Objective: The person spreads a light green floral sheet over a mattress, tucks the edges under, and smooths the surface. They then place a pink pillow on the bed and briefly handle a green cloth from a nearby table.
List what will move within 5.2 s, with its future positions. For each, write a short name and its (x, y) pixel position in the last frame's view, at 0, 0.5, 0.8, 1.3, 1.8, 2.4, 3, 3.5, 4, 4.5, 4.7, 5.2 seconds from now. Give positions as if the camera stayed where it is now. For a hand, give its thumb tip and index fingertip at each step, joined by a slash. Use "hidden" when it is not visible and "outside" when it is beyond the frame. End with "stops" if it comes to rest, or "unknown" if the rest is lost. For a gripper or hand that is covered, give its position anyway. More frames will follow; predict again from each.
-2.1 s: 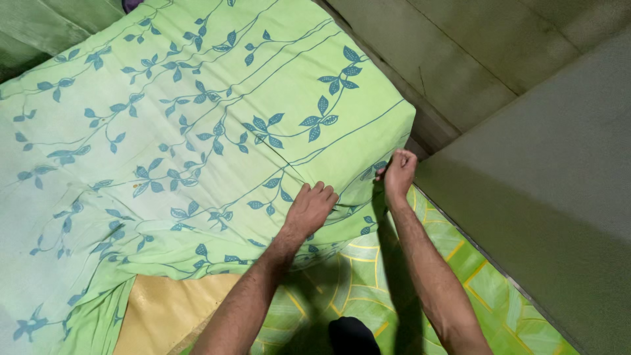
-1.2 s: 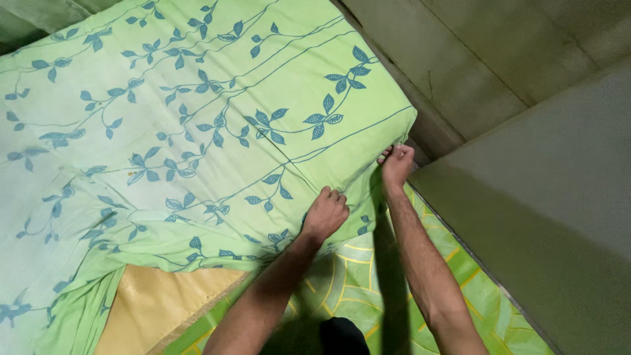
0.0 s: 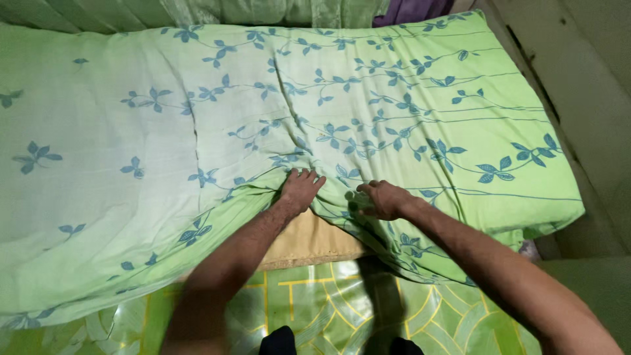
light green floral sheet: (281, 133) (261, 137) (262, 144) (283, 138) (280, 130) (285, 141) (275, 133) (280, 134) (283, 130) (297, 131) (299, 133) (314, 136)
left hand: (304, 200)/(322, 176) (313, 211)/(309, 200) (309, 226)/(313, 223) (322, 253)/(320, 231) (372, 221)/(377, 215) (377, 246)/(375, 242) (333, 240)/(336, 235) (333, 269)/(329, 257) (380, 248)/(384, 233) (375, 239)/(377, 240) (375, 244)/(373, 245) (435, 255)/(415, 242)
right hand: (361, 214)/(359, 188) (344, 211)/(342, 207) (342, 231)/(336, 224) (369, 228)/(363, 211) (444, 195)/(453, 191) (453, 209)/(453, 202) (374, 236)/(365, 226) (380, 246)/(369, 238) (438, 221)/(444, 222) (441, 241)/(443, 229) (437, 242)/(440, 232) (500, 219)/(471, 214)

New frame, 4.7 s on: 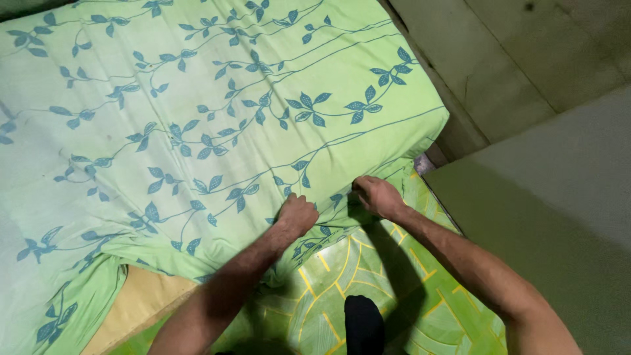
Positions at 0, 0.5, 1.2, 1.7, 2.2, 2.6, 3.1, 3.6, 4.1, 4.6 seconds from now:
light green floral sheet: (173, 138) (194, 135) (215, 124) (213, 126) (216, 128) (219, 131) (200, 131) (166, 129) (102, 151) (82, 161)
left hand: (304, 221)/(302, 222) (361, 210)/(343, 201) (362, 179)/(353, 166) (360, 182)/(353, 170) (359, 183)/(352, 171) (357, 183)/(352, 172) (367, 191)/(365, 184) (306, 209)/(321, 203) (241, 224)/(252, 205) (173, 274)/(198, 233)
right hand: (359, 197)/(358, 186) (407, 154)/(385, 154) (421, 130)/(383, 123) (424, 124)/(396, 114) (429, 132)/(411, 126) (418, 125)/(398, 117) (386, 146)/(372, 148) (375, 173)/(368, 170) (305, 211)/(313, 200) (217, 285)/(215, 230)

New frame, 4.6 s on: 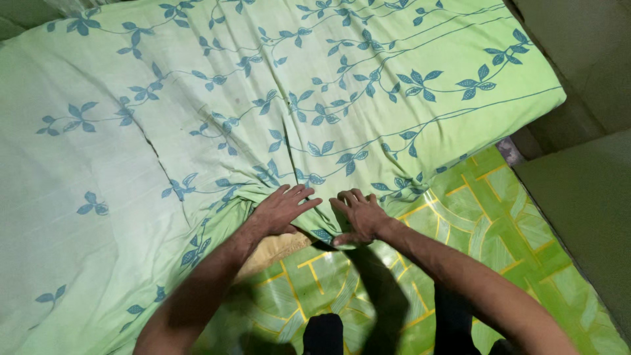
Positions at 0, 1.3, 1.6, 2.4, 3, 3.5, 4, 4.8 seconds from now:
light green floral sheet: (237, 123) (238, 122) (243, 125) (240, 130) (249, 126) (238, 124) (212, 133) (192, 147)
left hand: (294, 233)/(321, 199) (349, 229)/(366, 209) (361, 227)/(359, 225) (361, 235)/(360, 217) (366, 244)/(370, 235) (319, 209)/(326, 201) (250, 230)/(230, 178) (219, 256)/(219, 243)
right hand: (336, 246)/(332, 198) (395, 194)/(394, 196) (405, 195)/(401, 198) (409, 166)/(382, 163) (415, 170)/(384, 164) (394, 173)/(426, 161) (263, 232)/(270, 203) (270, 245)/(258, 228)

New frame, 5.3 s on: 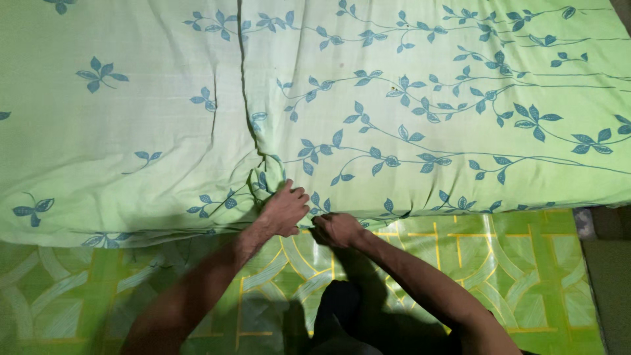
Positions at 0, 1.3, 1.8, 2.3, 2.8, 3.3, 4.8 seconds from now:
light green floral sheet: (306, 104) (304, 107) (314, 112) (316, 119) (310, 114) (286, 101) (297, 84)
left hand: (293, 231)/(296, 208) (343, 203)/(351, 196) (330, 210)/(330, 206) (334, 215)/(336, 207) (336, 221)/(352, 212) (322, 177)/(325, 174) (296, 111)/(299, 109)
right hand: (318, 235)/(321, 224) (343, 232)/(342, 215) (357, 231)/(359, 216) (420, 208)/(405, 209) (407, 190)/(394, 202) (366, 202)/(374, 199) (337, 101)/(322, 68)

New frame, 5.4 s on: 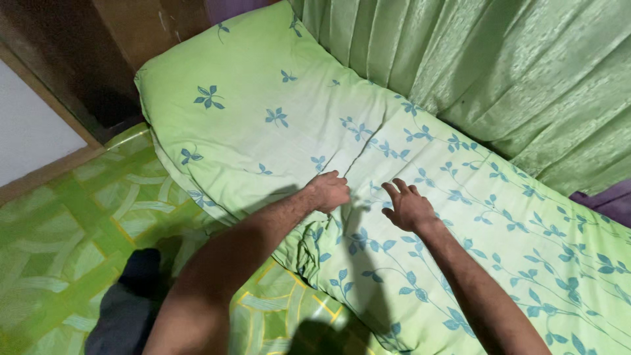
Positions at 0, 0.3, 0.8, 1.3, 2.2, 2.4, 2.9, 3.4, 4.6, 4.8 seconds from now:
light green floral sheet: (360, 187) (349, 179) (350, 176) (357, 176) (347, 173) (351, 180) (357, 191) (348, 185) (337, 174) (338, 175)
left hand: (329, 202)/(331, 202) (314, 194)/(316, 193) (279, 229)/(294, 219) (296, 237)/(300, 237) (248, 225)/(261, 219) (257, 223)/(268, 229) (251, 248)/(252, 246) (258, 265)/(268, 242) (267, 229)/(277, 234) (264, 237)/(269, 241)
right hand: (386, 211)/(386, 184) (360, 204)/(363, 178) (328, 213)/(339, 193) (322, 233)/(338, 214) (286, 267)/(296, 250) (286, 270)/(292, 263) (288, 280)/(293, 274) (323, 254)/(317, 241) (292, 241)/(289, 232) (290, 238)/(284, 233)

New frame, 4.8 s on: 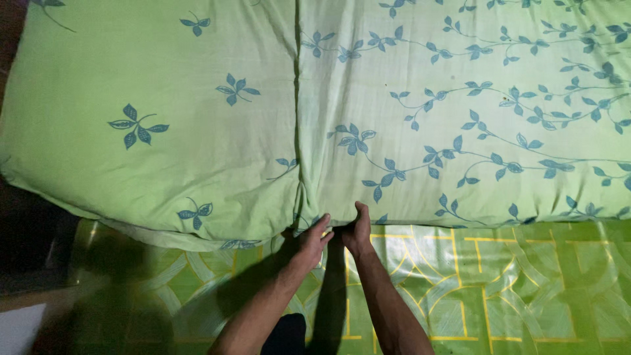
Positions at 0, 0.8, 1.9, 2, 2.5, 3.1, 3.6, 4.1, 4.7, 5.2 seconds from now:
light green floral sheet: (350, 108) (326, 109) (326, 109) (321, 111) (305, 116) (301, 116) (303, 117) (302, 124) (289, 117) (287, 114)
left hand: (326, 219)/(326, 217) (250, 215)/(258, 208) (246, 203)/(242, 199) (236, 216)/(232, 202) (221, 224)/(224, 218) (193, 232)/(193, 234) (166, 244)/(171, 234) (205, 216)/(210, 211) (205, 198)/(212, 189) (200, 198)/(206, 185)
right hand: (357, 204)/(341, 202) (307, 196)/(314, 179) (312, 203)/(314, 187) (311, 200)/(314, 185) (262, 224)/(262, 205) (263, 216)/(256, 204) (246, 219)/(247, 216) (257, 198)/(249, 210) (241, 188)/(230, 183) (242, 186)/(230, 179)

